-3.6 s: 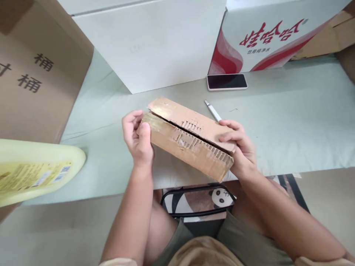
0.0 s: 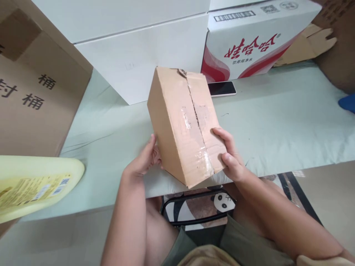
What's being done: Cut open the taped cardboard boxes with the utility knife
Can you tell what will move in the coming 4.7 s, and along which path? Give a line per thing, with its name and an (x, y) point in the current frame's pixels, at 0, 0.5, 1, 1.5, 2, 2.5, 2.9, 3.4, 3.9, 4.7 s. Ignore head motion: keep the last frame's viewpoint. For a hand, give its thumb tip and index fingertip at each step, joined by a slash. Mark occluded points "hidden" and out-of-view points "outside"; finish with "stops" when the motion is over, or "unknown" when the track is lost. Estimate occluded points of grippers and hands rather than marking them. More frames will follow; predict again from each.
small taped cardboard box: (186, 126) (187, 133) (173, 149) (174, 149) (175, 149) (178, 151) (180, 152) (184, 152) (178, 146) (176, 150)
white utility knife: (203, 121) (203, 121) (203, 121) (203, 121) (203, 121) (203, 121) (210, 123) (194, 121) (162, 155) (166, 147)
right hand: (220, 156)/(209, 131) (213, 154)/(201, 134) (207, 161)/(193, 146) (209, 158)/(195, 147) (209, 159)/(193, 147) (217, 149)/(200, 133) (212, 134)/(211, 125) (209, 145)/(193, 139) (170, 171)/(166, 162) (181, 161)/(169, 144)

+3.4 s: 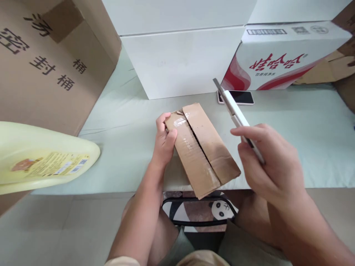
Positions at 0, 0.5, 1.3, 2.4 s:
small taped cardboard box: (202, 150) (198, 143) (193, 147) (191, 146)
white utility knife: (237, 118) (196, 146) (199, 140) (204, 141)
right hand: (240, 144)/(225, 137) (195, 164)/(189, 155) (205, 157)/(194, 139) (210, 157)/(195, 141)

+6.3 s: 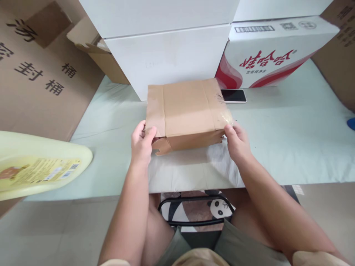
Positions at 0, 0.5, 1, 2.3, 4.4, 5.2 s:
small taped cardboard box: (187, 116) (181, 137) (169, 127) outside hidden hidden
small cardboard box with torn tape: (101, 53) (101, 53) (101, 53) (101, 53) (164, 148) (182, 139)
right hand: (223, 124)/(216, 125) (232, 126)/(220, 126) (226, 121)/(227, 118) outside (185, 150)/(195, 146) (214, 144)/(233, 122)

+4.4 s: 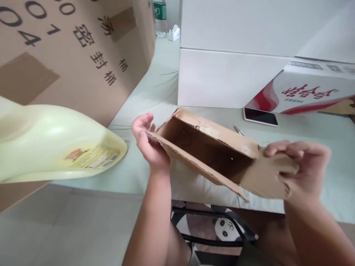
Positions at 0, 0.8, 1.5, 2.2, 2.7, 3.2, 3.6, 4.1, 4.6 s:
small cardboard box with torn tape: (211, 154) (239, 149) (236, 152) (247, 126) (242, 150) (231, 159) stops
right hand: (260, 161)/(276, 160) (269, 161)/(309, 143) (278, 173)/(265, 148) (272, 180)/(272, 148) (267, 173)/(257, 163) (262, 178)/(251, 171) stops

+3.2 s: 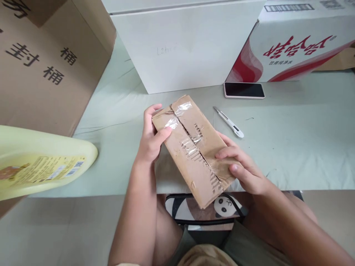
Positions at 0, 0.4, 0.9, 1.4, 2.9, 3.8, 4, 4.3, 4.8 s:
small cardboard box with torn tape: (195, 150) (195, 150) (196, 150) (195, 150) (214, 154) (209, 153) stops
white utility knife: (230, 123) (230, 123) (230, 123) (230, 123) (256, 147) (218, 140) (218, 141) (215, 138) (215, 139)
left hand: (171, 129)/(160, 108) (171, 129)/(161, 109) (171, 128)/(160, 110) (171, 128)/(161, 111) (188, 126)/(179, 115) (189, 130)/(181, 115) stops
right hand: (227, 166)/(215, 161) (229, 165)/(216, 161) (229, 164)/(215, 162) (229, 164)/(215, 161) (251, 165)/(243, 151) (236, 160)/(217, 148) (237, 161)/(218, 150) (231, 156)/(216, 145) (231, 156)/(216, 145)

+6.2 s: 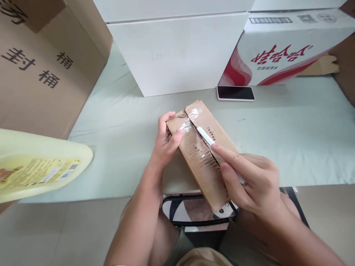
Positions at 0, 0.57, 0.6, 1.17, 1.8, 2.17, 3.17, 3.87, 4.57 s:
small cardboard box with torn tape: (203, 154) (204, 156) (204, 156) (204, 156) (192, 139) (184, 120) (213, 147) (186, 155) (222, 154)
white utility knife: (210, 141) (220, 138) (221, 138) (222, 137) (230, 110) hidden hidden (217, 117) hidden
left hand: (181, 130)/(174, 115) (173, 129)/(172, 119) (172, 129)/(172, 120) (170, 125)/(173, 118) (139, 112)/(146, 116) (133, 117)/(137, 119) (161, 139)/(166, 112) (124, 116)/(139, 110) (180, 153)/(174, 119)
right hand: (226, 161)/(207, 147) (247, 165)/(225, 149) (248, 165)/(226, 148) (245, 168)/(232, 146) (236, 132)/(227, 127) (226, 131)/(219, 127) unknown

